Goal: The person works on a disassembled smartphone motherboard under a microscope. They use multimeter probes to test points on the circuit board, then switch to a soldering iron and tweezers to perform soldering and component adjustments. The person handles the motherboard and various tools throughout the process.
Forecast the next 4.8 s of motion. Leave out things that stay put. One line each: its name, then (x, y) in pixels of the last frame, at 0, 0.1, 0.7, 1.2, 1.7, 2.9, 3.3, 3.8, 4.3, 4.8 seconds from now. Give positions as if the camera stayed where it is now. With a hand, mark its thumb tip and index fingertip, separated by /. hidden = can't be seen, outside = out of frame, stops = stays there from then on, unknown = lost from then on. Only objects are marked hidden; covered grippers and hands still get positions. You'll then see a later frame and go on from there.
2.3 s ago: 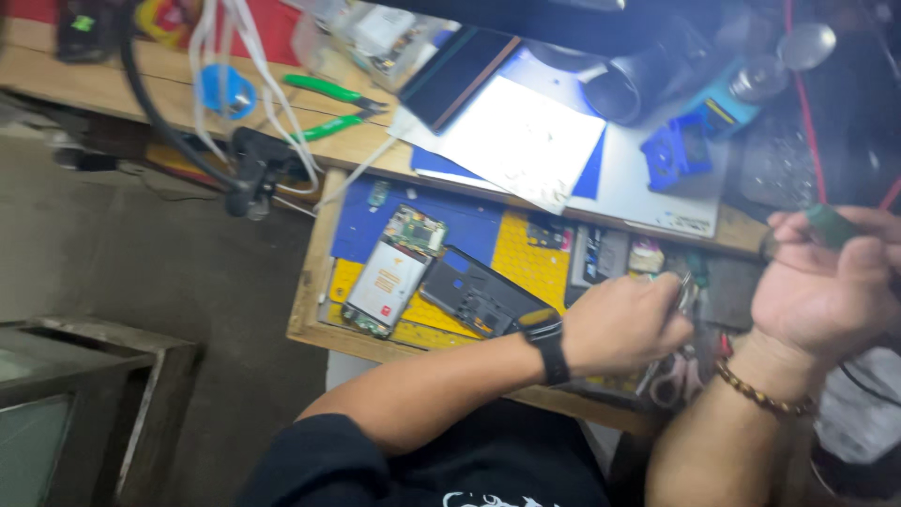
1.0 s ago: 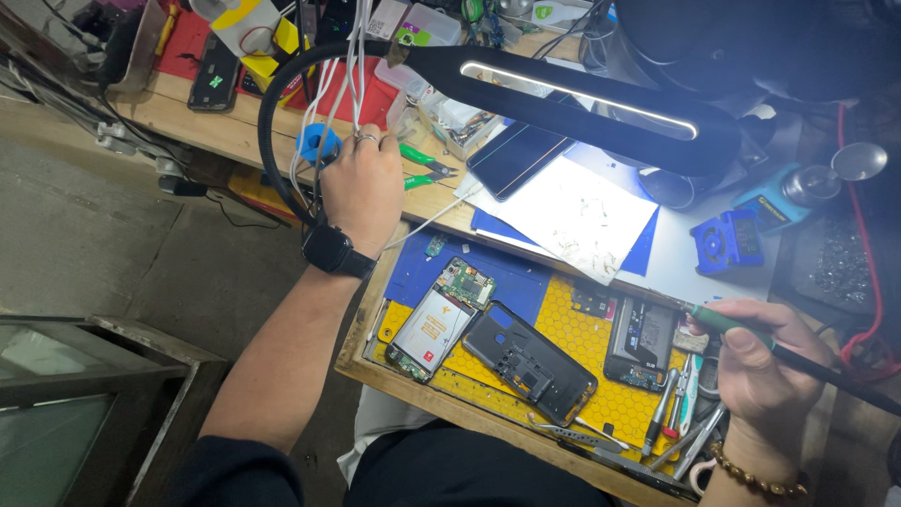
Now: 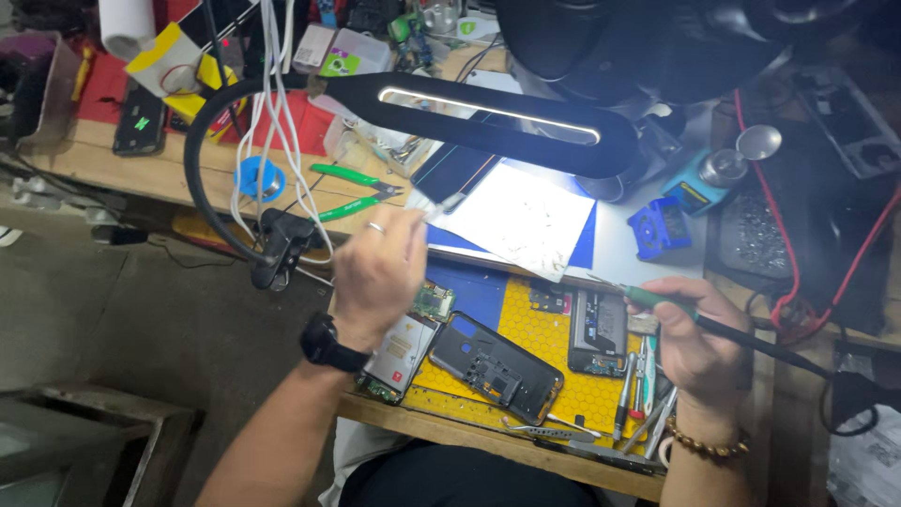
soldering iron with green grip: (684, 314) (677, 314) (608, 266) (599, 268) stops
metal tweezers: (439, 208) (465, 226) (489, 218) (493, 220) stops
left hand: (418, 228)/(418, 215) (452, 236)/(453, 224) (485, 228)/(488, 221) (486, 226)/(489, 218) (488, 227)/(490, 220) (489, 238)/(494, 222) (486, 238)/(492, 222) stops
right hand: (663, 306)/(647, 292) (654, 302)/(643, 283) (575, 250)/(587, 231) (565, 249)/(576, 233) stops

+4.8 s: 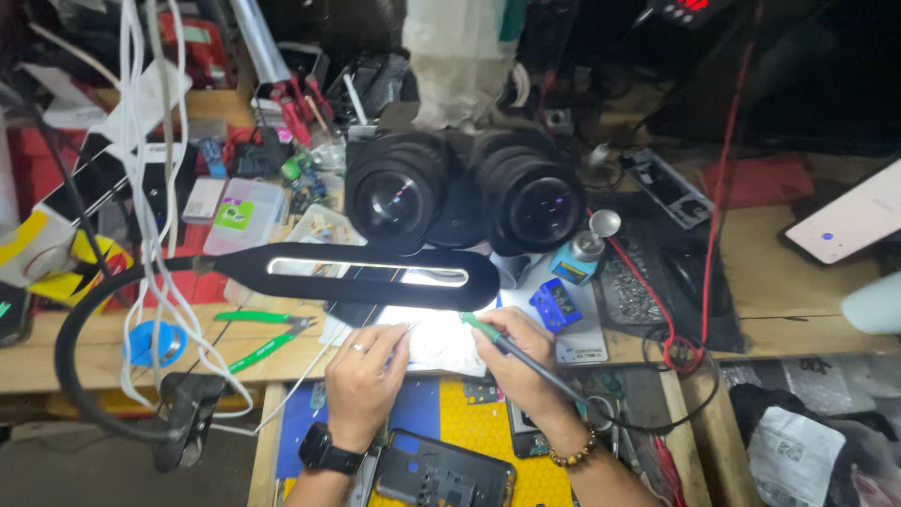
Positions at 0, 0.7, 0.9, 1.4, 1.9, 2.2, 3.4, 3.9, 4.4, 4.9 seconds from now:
metal tweezers: (410, 327) (413, 316) (418, 305) (411, 311) (421, 316) (419, 314) (414, 316) (419, 317) stops
left hand: (403, 339)/(403, 325) (412, 322)/(405, 309) (421, 311)/(410, 302) (416, 318)/(407, 313) (422, 323)/(416, 309) (425, 316)/(415, 305) (428, 313)/(409, 302) (432, 317)/(419, 304) (434, 315)/(420, 305) (434, 319)/(424, 309)

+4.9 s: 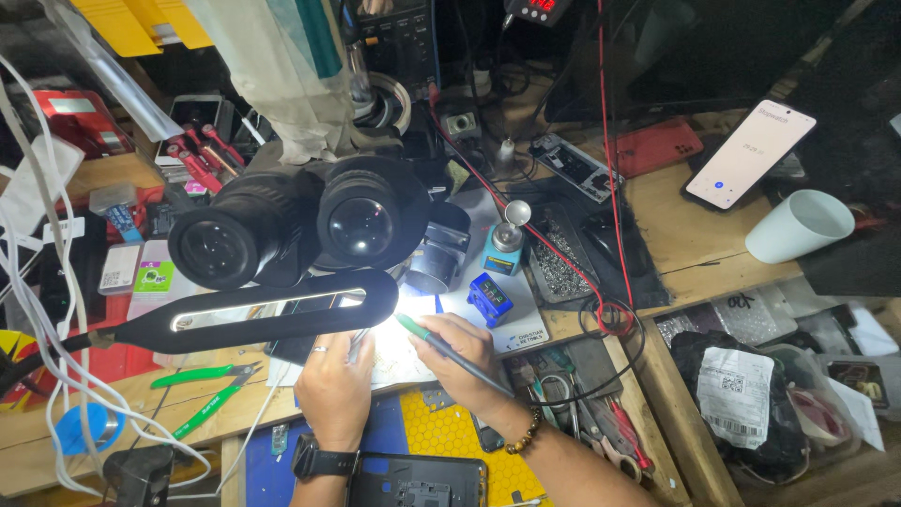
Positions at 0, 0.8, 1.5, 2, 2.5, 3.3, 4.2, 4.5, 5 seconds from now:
soldering iron with green grip: (446, 351) (442, 350) (440, 349) (440, 348) (429, 335) stops
metal tweezers: (356, 342) (359, 339) (358, 338) (360, 335) (330, 350) (153, 385) (163, 380) (160, 390) (162, 381)
left hand: (368, 338)/(356, 330) (367, 338)/(355, 330) (367, 337)/(354, 331) (369, 336)/(357, 331) (336, 356)/(321, 343) (158, 407)/(147, 392) (163, 407)/(157, 393) (161, 428)/(150, 402) (159, 412)/(154, 399)

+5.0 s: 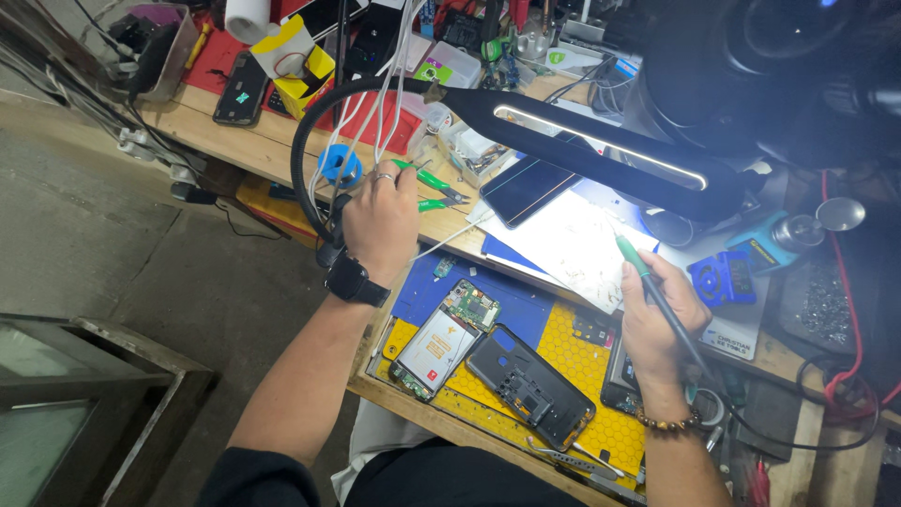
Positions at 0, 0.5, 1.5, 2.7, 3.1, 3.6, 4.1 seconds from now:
metal tweezers: (420, 168) (506, 231) (570, 230) (583, 232) (582, 233) stops
left hand: (405, 190)/(407, 177) (492, 238)/(494, 226) (562, 238)/(566, 225) (575, 242)/(579, 230) stops

